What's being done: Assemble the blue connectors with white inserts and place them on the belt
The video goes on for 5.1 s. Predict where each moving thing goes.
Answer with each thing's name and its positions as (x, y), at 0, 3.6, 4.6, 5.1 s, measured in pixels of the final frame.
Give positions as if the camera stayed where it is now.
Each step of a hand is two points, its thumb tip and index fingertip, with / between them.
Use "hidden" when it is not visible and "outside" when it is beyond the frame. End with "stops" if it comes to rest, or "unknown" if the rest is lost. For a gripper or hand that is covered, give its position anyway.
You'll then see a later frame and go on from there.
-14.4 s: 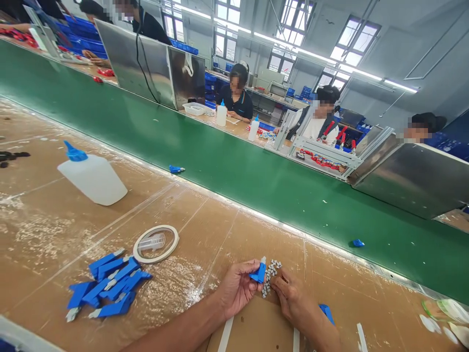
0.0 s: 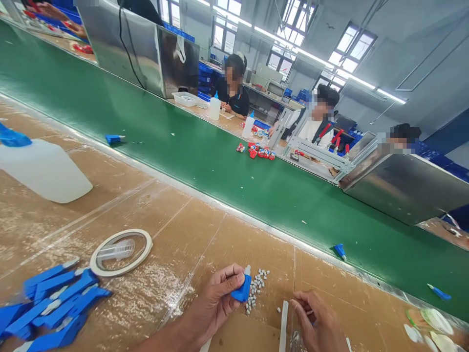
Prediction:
blue connector with white tip: (243, 287) (259, 337) (246, 195) (226, 194)
blue connector with white tip: (339, 251) (339, 251) (339, 251) (285, 233)
left hand: (247, 274)/(240, 284) (259, 338)/(252, 333) (245, 193)/(243, 195) (280, 216)/(274, 213)

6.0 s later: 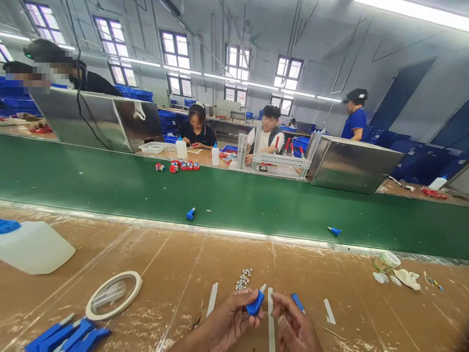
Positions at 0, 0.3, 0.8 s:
blue connector with white tip: (256, 303) (246, 302) (236, 296)
left hand: (262, 289)/(258, 300) (250, 294)/(250, 298) (244, 289)/(243, 294)

